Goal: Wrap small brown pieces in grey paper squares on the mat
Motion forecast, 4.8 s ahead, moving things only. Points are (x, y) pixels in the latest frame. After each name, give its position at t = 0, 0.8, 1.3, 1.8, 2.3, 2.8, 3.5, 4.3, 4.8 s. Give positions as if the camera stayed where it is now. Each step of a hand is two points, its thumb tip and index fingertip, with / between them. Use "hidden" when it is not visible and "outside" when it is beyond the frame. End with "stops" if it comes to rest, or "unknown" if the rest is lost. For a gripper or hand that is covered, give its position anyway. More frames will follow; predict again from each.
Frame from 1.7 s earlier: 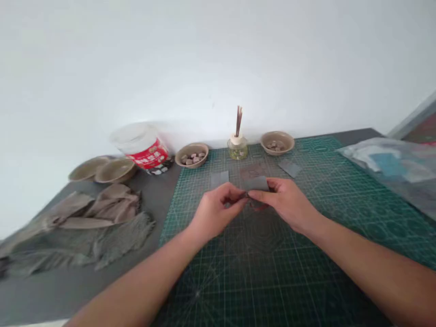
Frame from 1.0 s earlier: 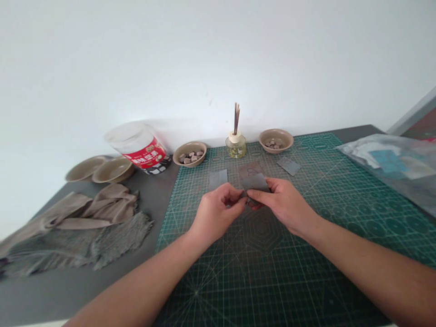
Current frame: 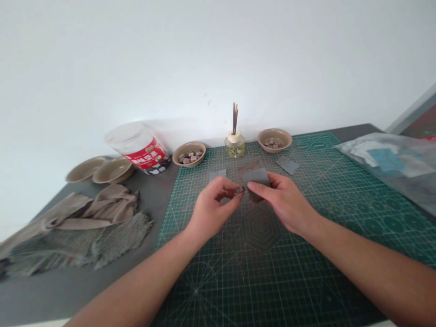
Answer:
grey paper square: (256, 178) (250, 189) (249, 178) (260, 181) (241, 195) (240, 193) (239, 195) (241, 192) (247, 191)
left hand: (242, 196)/(238, 195) (240, 202)/(236, 206) (240, 194)/(236, 184) (242, 195)/(237, 191) (238, 195)/(232, 198) (237, 196)/(232, 198) (238, 198)/(230, 201) (237, 196)/(231, 197) (237, 196)/(231, 193)
right hand: (250, 185)/(248, 185) (244, 193)/(249, 183) (252, 192)/(247, 172) (257, 185)/(255, 175) (249, 202)/(233, 185) (248, 200)/(235, 182) (249, 201)/(233, 184) (249, 200)/(233, 182) (250, 197)/(238, 182)

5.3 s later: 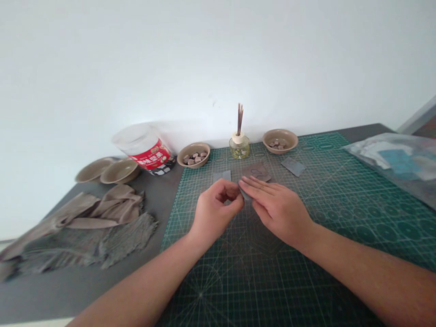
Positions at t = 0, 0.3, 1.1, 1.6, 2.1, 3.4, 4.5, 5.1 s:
grey paper square: (246, 195) (247, 194) (246, 191) (251, 187) (250, 189) (251, 190) (250, 217) (247, 217)
small brown piece: hidden hidden (236, 188) (236, 192) (241, 189) (238, 187) (253, 208) (252, 219)
left hand: (241, 197)/(239, 196) (243, 195)/(239, 194) (242, 195)/(233, 192) (243, 196)/(230, 197) (244, 194)/(232, 202) (241, 191)/(235, 192) (245, 219)/(250, 207) (242, 220)/(245, 213)
right hand: (254, 199)/(237, 185) (255, 198)/(237, 184) (255, 198)/(240, 182) (256, 193)/(245, 177) (252, 197)/(242, 179) (256, 195)/(242, 182) (257, 215)/(257, 212) (259, 227)/(261, 229)

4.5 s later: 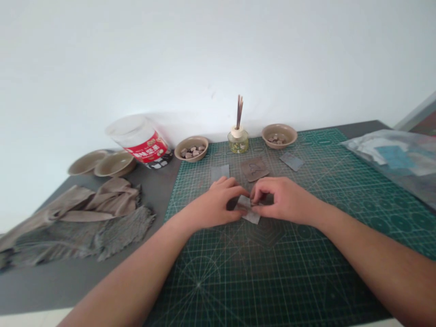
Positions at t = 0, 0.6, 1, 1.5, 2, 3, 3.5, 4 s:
small brown piece: (252, 202) (251, 212) (252, 209) (245, 206) (255, 211) (253, 209) (248, 206) (256, 212)
right hand: (256, 208)/(256, 206) (257, 220)/(260, 223) (255, 218)/(256, 220) (248, 214)/(250, 216) (257, 219)/(260, 221) (256, 217)/(258, 219) (252, 216)/(257, 218) (258, 217)/(260, 219)

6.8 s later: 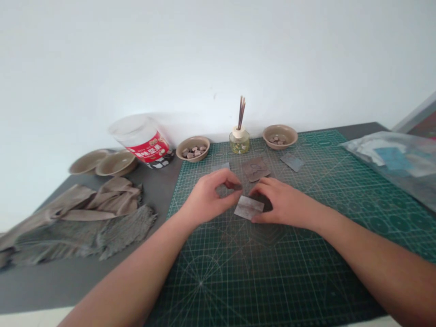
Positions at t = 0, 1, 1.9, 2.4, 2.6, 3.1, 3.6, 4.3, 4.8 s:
grey paper square: (249, 208) (258, 193) (260, 196) (266, 188) (267, 186) (263, 190) (263, 189) (261, 193) (262, 193)
small brown piece: (239, 188) (237, 184) (237, 182) (244, 187) (245, 190) (245, 191) stops
left hand: (239, 193)/(240, 191) (240, 188)/(237, 183) (241, 188)/(235, 179) (246, 192)/(242, 188) (248, 195)/(243, 190) (254, 204)/(250, 191) (253, 202)/(249, 191) (251, 203)/(251, 195) (253, 202)/(251, 195)
right hand: (253, 221)/(252, 200) (260, 203)/(258, 192) (258, 201)/(261, 199) (256, 195)/(260, 190) (256, 191)/(258, 190) (251, 197)/(250, 193) (254, 195)/(248, 193) (251, 200)/(248, 200) (254, 199)/(246, 197)

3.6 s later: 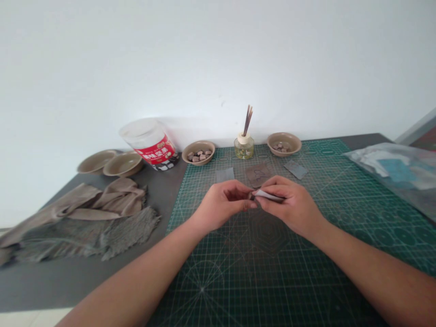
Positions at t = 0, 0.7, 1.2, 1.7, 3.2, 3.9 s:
grey paper square: (268, 195) (266, 200) (267, 200) (268, 199) (267, 197) (252, 202)
left hand: (257, 208)/(254, 197) (256, 209)/(256, 201) (259, 209)/(256, 201) (259, 208)/(254, 202) (254, 198)/(250, 192) (248, 197)/(244, 199)
right hand: (259, 201)/(253, 199) (257, 206)/(253, 206) (259, 205)/(252, 203) (260, 204)/(255, 207) (262, 199)/(251, 191) (259, 204)/(242, 191)

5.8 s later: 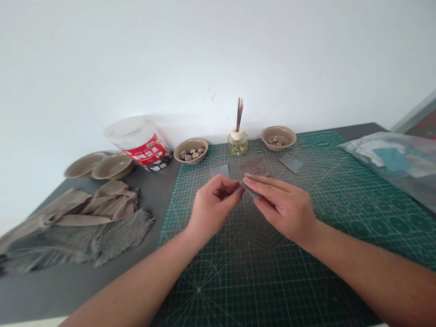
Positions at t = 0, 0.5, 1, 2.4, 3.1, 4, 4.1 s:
grey paper square: (251, 191) (248, 195) (252, 189) (249, 215) (246, 213) stops
small brown piece: (242, 185) (240, 188) (240, 187) (246, 202) (258, 215) (254, 208) (258, 214)
left hand: (245, 192)/(238, 194) (245, 194)/(238, 196) (246, 193)/(235, 195) (247, 206)/(245, 201) (251, 225)/(247, 207) stops
right hand: (259, 194)/(242, 182) (256, 196)/(242, 186) (260, 194)/(243, 181) (253, 209)/(248, 204) (262, 221)/(258, 215) (260, 217)/(256, 212) (261, 221)/(256, 215)

